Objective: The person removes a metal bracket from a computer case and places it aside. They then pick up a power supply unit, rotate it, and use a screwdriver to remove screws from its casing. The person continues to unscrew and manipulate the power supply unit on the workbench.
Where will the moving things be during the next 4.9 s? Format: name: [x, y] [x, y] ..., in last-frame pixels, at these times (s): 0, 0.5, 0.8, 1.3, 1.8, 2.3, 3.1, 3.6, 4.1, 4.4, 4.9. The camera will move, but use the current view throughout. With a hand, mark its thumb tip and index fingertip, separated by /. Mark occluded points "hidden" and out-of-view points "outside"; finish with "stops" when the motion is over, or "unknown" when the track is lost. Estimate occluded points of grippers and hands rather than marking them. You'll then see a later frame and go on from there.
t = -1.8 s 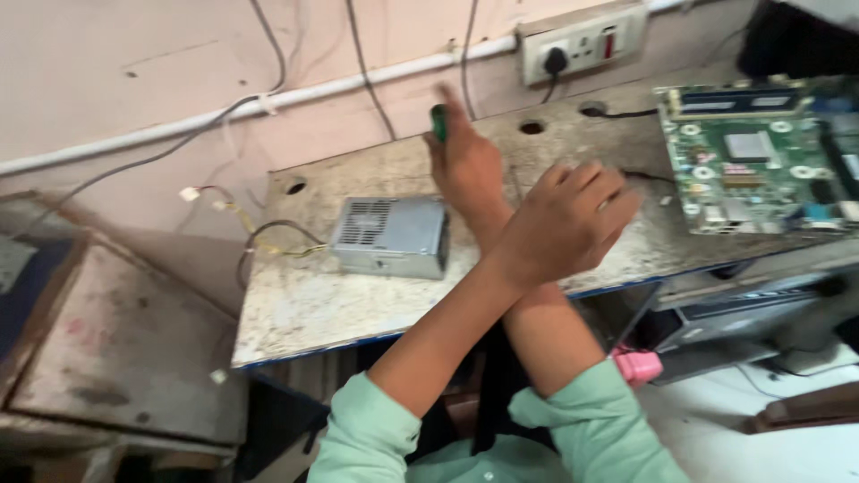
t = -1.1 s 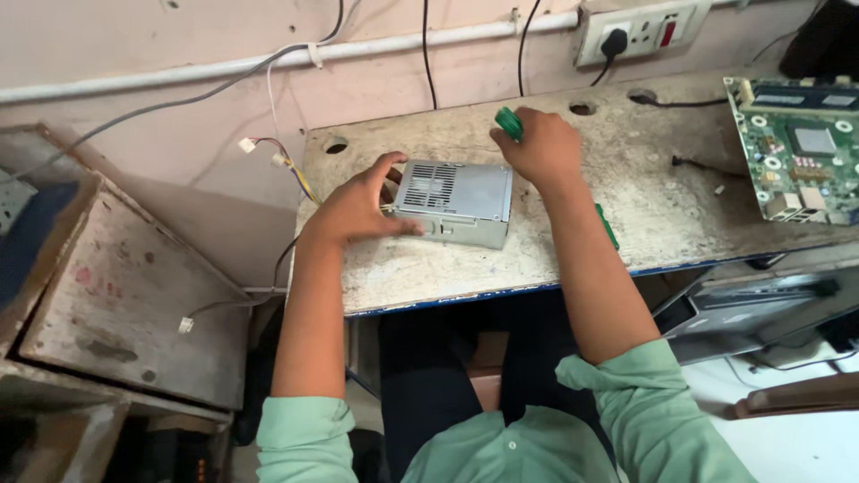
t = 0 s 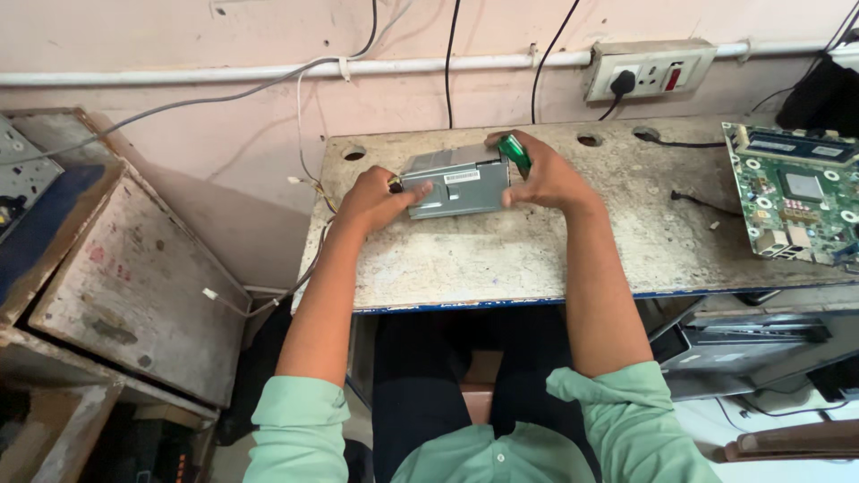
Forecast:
grey metal power supply unit: [456, 182] [442, 174] [453, 177] [445, 201] [444, 208] [448, 193] [445, 228] [446, 228] [447, 229] [451, 231] [465, 243]
green-handled screwdriver: [515, 157] [511, 157] [514, 157] [509, 167] [504, 174] [517, 153] [542, 156] [549, 139] [545, 134] [546, 135] [553, 137]
left hand: [431, 193]/[404, 201] [414, 177]/[389, 173] [410, 167]/[385, 132] [395, 157]/[378, 134] [398, 158]/[396, 148] [393, 158]/[391, 155] [423, 183]/[424, 164] [436, 233]/[440, 189] [437, 236]/[442, 190] [443, 242]/[448, 194] [453, 255]/[464, 203]
right hand: [492, 210]/[492, 143] [482, 214]/[485, 136] [480, 194]/[503, 155] [486, 180]/[501, 185] [494, 151]/[508, 179] [491, 150]/[511, 167] [557, 107]/[533, 90] [589, 100]/[605, 69] [580, 95]/[597, 58] [578, 98]/[594, 56] [587, 98]/[599, 59]

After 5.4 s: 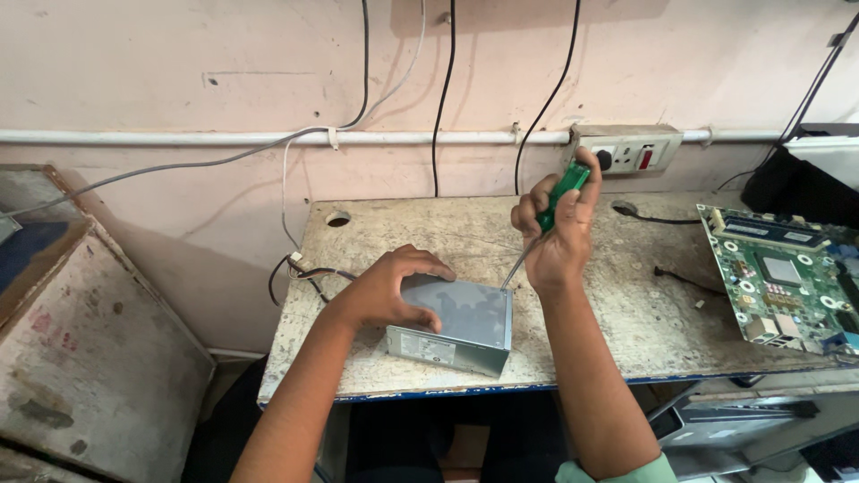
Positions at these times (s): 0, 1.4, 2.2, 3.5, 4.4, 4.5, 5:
green-handled screwdriver: [546, 224] [512, 229] [527, 227] [524, 228] [512, 234] stops
left hand: [438, 339]/[450, 281] [499, 276]/[505, 273] [506, 273]/[510, 275] [501, 276]/[506, 273] [509, 270]/[508, 276] stops
right hand: [579, 191]/[579, 153] [547, 175]/[523, 180] [558, 159]/[531, 177] [533, 162]/[517, 179] [536, 172]/[511, 169] [543, 171]/[515, 170] [524, 176]/[506, 165]

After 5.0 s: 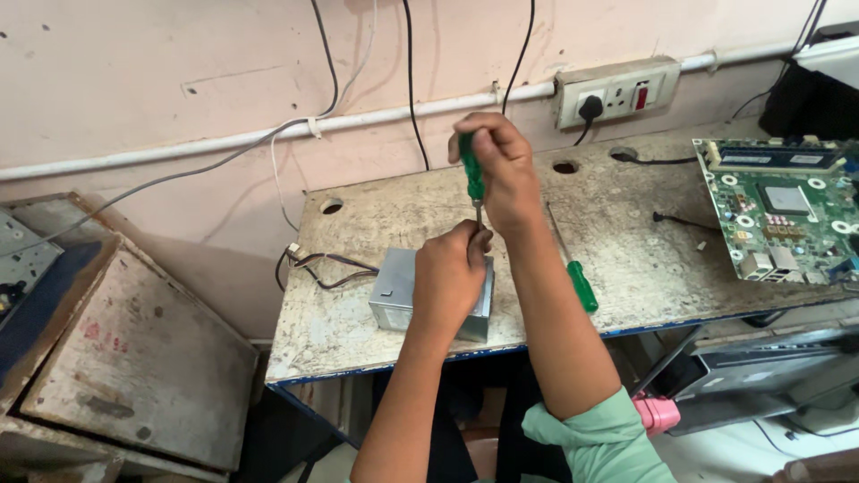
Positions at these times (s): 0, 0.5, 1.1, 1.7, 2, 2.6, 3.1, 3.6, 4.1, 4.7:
green-handled screwdriver: [476, 199] [479, 199] [475, 197] [476, 191] [480, 190] [473, 181] [525, 160] [490, 199] [501, 179] [495, 213]
left hand: [485, 232]/[486, 235] [487, 232]/[485, 237] [483, 233]/[487, 232] [473, 229]/[479, 224] [482, 223]/[485, 218] [480, 239]/[476, 234] [480, 251]/[477, 247] [607, 248]/[606, 244] [601, 237]/[592, 212] [379, 268]/[375, 248]
right hand: [476, 135]/[462, 126] [499, 137]/[471, 132] [479, 138]/[462, 125] [448, 167]/[459, 129] [465, 148]/[467, 106] [446, 156]/[471, 106] [529, 117]/[561, 87] [499, 150]/[510, 148] [531, 143]/[530, 155] [525, 145]/[505, 130]

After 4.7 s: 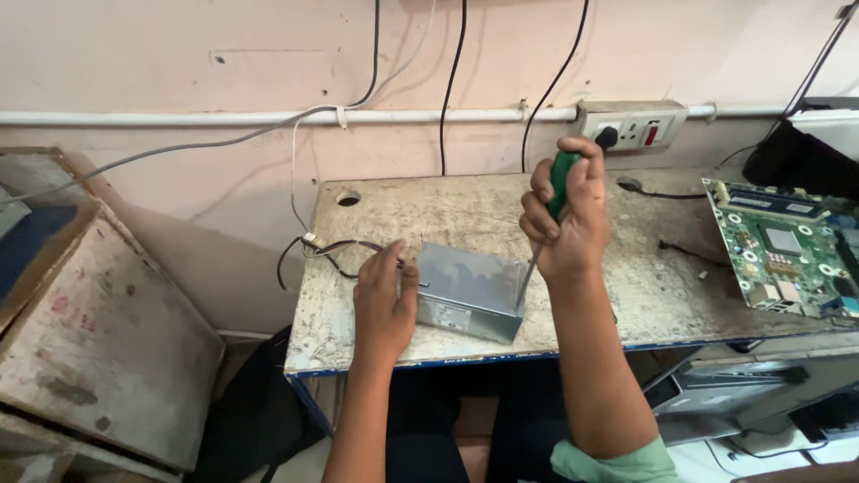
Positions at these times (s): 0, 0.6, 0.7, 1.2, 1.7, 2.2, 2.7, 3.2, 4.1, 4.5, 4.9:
green-handled screwdriver: [546, 225] [542, 234] [538, 237] [550, 245] [551, 244] [551, 258] [547, 251] [549, 255] [529, 255] [542, 263] [545, 264]
left hand: [411, 267]/[401, 246] [452, 292]/[414, 244] [463, 306]/[416, 243] [468, 322]/[418, 244] [467, 322]/[416, 244] [481, 322]/[442, 251] [517, 288]/[527, 287] [518, 283]/[527, 293] [518, 277]/[526, 289] [521, 286]/[528, 298] [526, 285]/[531, 298]
right hand: [586, 165]/[566, 149] [576, 176]/[557, 164] [574, 177]/[553, 166] [592, 186]/[570, 175] [591, 188]/[568, 177] [579, 201]/[564, 198] [561, 204]/[548, 206] [576, 192]/[554, 199] [545, 189]/[520, 188] [546, 210]/[535, 196] [537, 202]/[549, 199]

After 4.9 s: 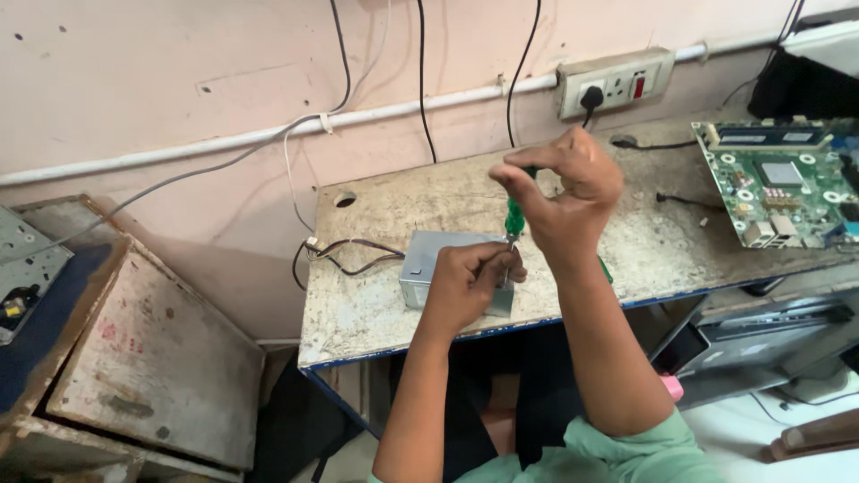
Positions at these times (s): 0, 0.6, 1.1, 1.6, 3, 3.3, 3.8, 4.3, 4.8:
green-handled screwdriver: [513, 231] [521, 220] [507, 220] [506, 226] [508, 223] [502, 220] [522, 223] [541, 210] [535, 190]
left hand: [509, 255]/[516, 266] [513, 255]/[518, 259] [511, 254]/[519, 253] [502, 259]/[514, 254] [514, 259]/[515, 254] [505, 257]/[516, 255] [517, 265]/[509, 260] [500, 293]/[504, 280] [586, 284]/[587, 276]
right hand: [493, 172]/[509, 167] [545, 138]/[525, 162] [538, 132]/[515, 158] [530, 183]/[510, 175] [485, 172]/[500, 160] [509, 165]/[488, 157] [509, 185]/[510, 156] [555, 156]/[549, 132] [498, 181]/[501, 169]

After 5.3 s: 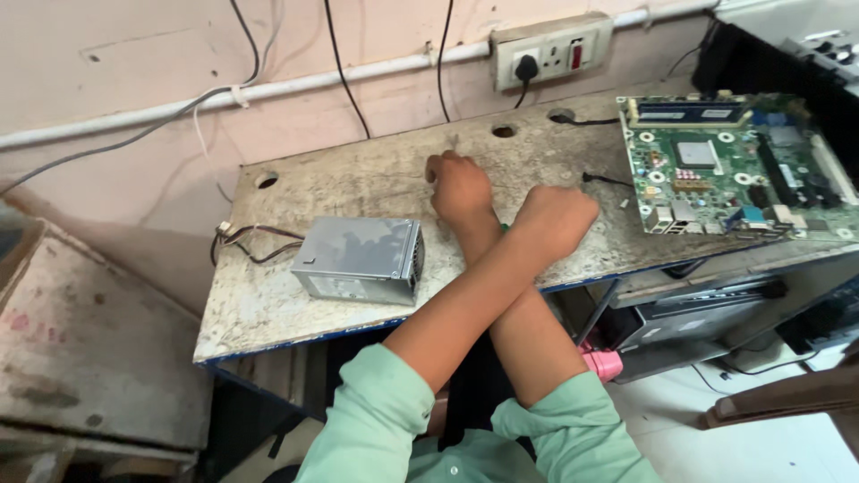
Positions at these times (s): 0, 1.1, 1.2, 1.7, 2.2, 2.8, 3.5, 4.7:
grey metal power supply unit: [358, 259] [366, 259] [371, 258] [372, 256] [380, 254] [386, 257] [392, 259] [394, 265]
left hand: [571, 221]/[571, 226] [325, 280]/[310, 222] [337, 288]/[316, 228] [341, 325]/[313, 221] [328, 296]/[313, 234] [324, 299]/[314, 243] [328, 311]/[314, 228] [296, 268]/[284, 265]
right hand: [444, 185]/[434, 179] [411, 304]/[421, 210] [415, 305]/[424, 214] [425, 273]/[426, 202] [434, 250]/[427, 211] [449, 263]/[451, 213] [433, 297]/[433, 205] [445, 260]/[457, 236]

